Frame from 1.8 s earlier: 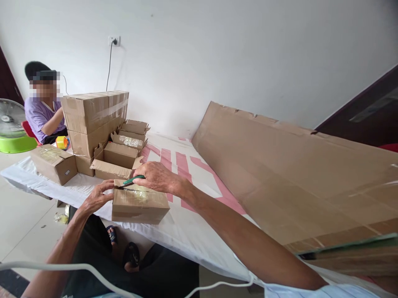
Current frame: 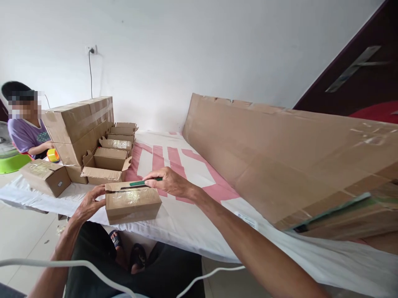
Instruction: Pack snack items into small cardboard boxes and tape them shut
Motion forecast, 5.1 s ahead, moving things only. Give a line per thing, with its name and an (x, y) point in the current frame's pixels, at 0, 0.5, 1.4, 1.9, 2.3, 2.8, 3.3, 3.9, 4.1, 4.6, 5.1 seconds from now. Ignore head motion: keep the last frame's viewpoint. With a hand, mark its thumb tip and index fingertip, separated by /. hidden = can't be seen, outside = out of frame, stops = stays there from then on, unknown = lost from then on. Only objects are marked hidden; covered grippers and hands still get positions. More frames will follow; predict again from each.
green utility knife: (139, 183) (121, 184) (162, 181) (176, 182) (169, 194) (174, 198) (182, 203) (182, 203) (182, 203) hidden hidden
small cardboard box: (132, 203) (133, 203) (134, 202) (136, 203) (137, 203) (136, 204) (137, 209) (138, 210) (138, 209) (140, 210) (141, 208)
purple soft packet: hidden hidden hidden (140, 198) (140, 198) (140, 198) (140, 198) (140, 198) (140, 198) (140, 198) (133, 204)
left hand: (112, 199)/(114, 192) (111, 200)/(114, 192) (113, 198)/(115, 192) (113, 200)/(115, 189) (116, 215)/(114, 181) (115, 214)/(113, 178) (113, 223)/(114, 182) (116, 223)/(116, 182) (116, 223)/(117, 184) (115, 225)/(118, 188) (121, 226)/(124, 192)
right hand: (145, 183)/(142, 186) (126, 181)/(126, 188) (167, 179)/(168, 187) (181, 186)/(176, 182) (169, 188)/(167, 183) (142, 206)/(142, 179) (148, 204)/(145, 186) (149, 200)/(146, 185) (149, 201)/(143, 186) (156, 197)/(157, 203) (145, 205)/(151, 203)

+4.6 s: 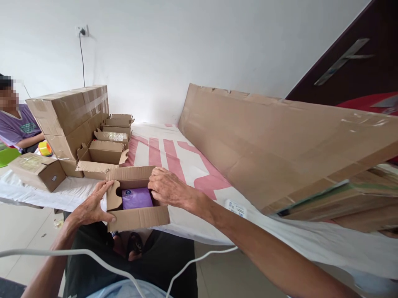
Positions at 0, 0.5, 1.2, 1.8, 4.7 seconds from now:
small cardboard box: (137, 202) (139, 200) (141, 200) (141, 201) (142, 195)
purple soft packet: (137, 199) (135, 197) (137, 193) (139, 190) (130, 149)
left hand: (113, 218)/(115, 181) (118, 218)/(120, 185) (124, 223)/(123, 187) (121, 222)/(121, 187) (128, 157)/(122, 142)
right hand: (153, 189)/(153, 195) (142, 197)/(148, 194) unknown

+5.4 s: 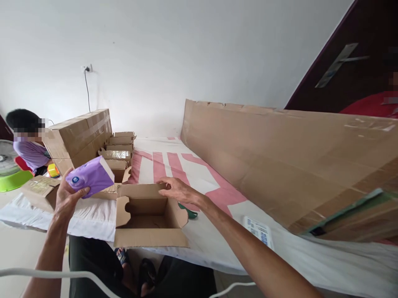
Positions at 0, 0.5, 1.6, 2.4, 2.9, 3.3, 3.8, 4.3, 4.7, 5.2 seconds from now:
small cardboard box: (149, 218) (149, 218) (149, 218) (149, 218) (149, 218) (149, 218) (149, 218) (150, 219) (135, 205) (113, 171)
purple soft packet: (91, 177) (98, 208) (119, 184) (123, 169) (121, 168) (121, 168) (121, 167) (119, 167) (119, 167) hidden
small open cardboard box: (117, 173) (117, 173) (119, 158) (122, 152) (121, 152) (120, 152) stops
small open cardboard box with taped flap: (116, 154) (116, 154) (116, 154) (124, 140) (124, 139) (124, 139) (122, 142) stops
small open cardboard box: (122, 139) (122, 139) (122, 139) (130, 130) (130, 129) (130, 128) (125, 133) stops
left hand: (89, 187)/(74, 169) (95, 215)/(90, 201) (119, 186)/(114, 178) (124, 171)/(120, 163) (123, 168)/(120, 163) (121, 169)/(118, 164) (119, 171)/(117, 165) (149, 240)/(151, 219) (129, 223)/(133, 217) (107, 180)/(111, 176)
right hand: (158, 192)/(154, 185) (172, 195)/(171, 196) (181, 214)/(172, 201) (185, 217)/(172, 201) (182, 215)/(172, 201) (181, 214)/(171, 201) (178, 212)/(171, 201) (176, 210)/(171, 200) (173, 208)/(169, 199) (172, 208)/(167, 198)

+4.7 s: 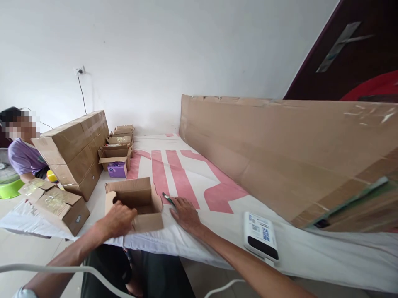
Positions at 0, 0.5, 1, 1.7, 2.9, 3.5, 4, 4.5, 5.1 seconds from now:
small cardboard box: (134, 207) (112, 174) (109, 175) (104, 181) stops
small cardboard box with white sticker: (63, 210) (63, 210) (63, 210) (69, 216) (121, 219) (125, 220) (128, 219) (127, 215) (136, 213)
left hand: (129, 226)/(132, 219) (106, 183)/(110, 179) (107, 180)/(112, 177) (72, 195)/(65, 189) (98, 217)/(93, 210) (96, 217)/(97, 212) (96, 218)/(96, 216) (99, 212)/(101, 208) (109, 212)/(107, 207)
right hand: (173, 208)/(169, 198) (172, 207)/(167, 197) (173, 207)/(167, 198) (173, 210)/(169, 201) (174, 209)/(170, 202) (176, 209)/(172, 204) (176, 208)/(173, 203) (166, 203)/(164, 199) (159, 205)/(155, 200)

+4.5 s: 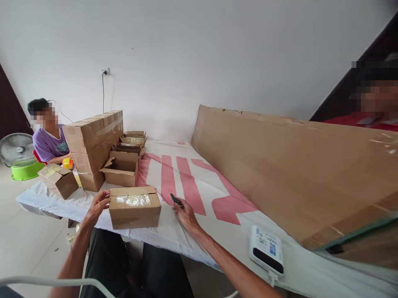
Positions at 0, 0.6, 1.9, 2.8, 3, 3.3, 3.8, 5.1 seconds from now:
green utility knife: (177, 201) (171, 202) (151, 195) (137, 193) (135, 194) (144, 189) (183, 184) (187, 212)
small cardboard box with white sticker: (135, 207) (144, 207) (146, 210) (146, 211) (146, 211) (145, 209) (146, 208) (140, 204)
left hand: (112, 199)/(112, 196) (121, 199)/(119, 196) (125, 205)/(126, 200) (127, 206)/(127, 201) (127, 205)/(127, 200) (125, 204)/(126, 197) (126, 203)/(126, 192) (132, 206)/(127, 188)
right hand: (174, 202)/(172, 199) (167, 203)/(164, 198) (155, 200)/(152, 199) (145, 195)/(139, 196) (141, 194)/(136, 196) (151, 189)/(153, 194) (187, 187)/(182, 185) (156, 204)/(160, 190)

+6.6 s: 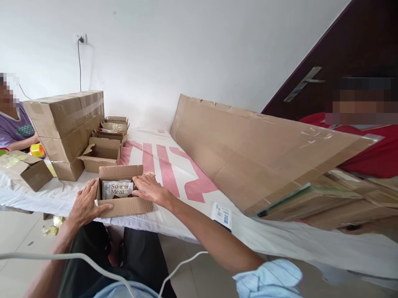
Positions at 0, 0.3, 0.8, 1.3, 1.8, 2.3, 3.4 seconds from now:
white Super Meal snack pouch: (118, 190) (118, 190) (118, 191) (119, 194) (125, 183) (124, 169) (130, 163)
left hand: (109, 203)/(101, 180) (110, 204)/(101, 180) (111, 204)/(101, 181) (110, 204)/(101, 181) (110, 199)/(100, 179) (117, 177)/(116, 165) (118, 173)/(117, 169)
right hand: (134, 192)/(135, 189) (131, 192)/(133, 187) (132, 193)/(134, 187) (130, 194)/(129, 195) (132, 172)/(134, 178) (137, 155)/(138, 154) (140, 166)/(132, 159)

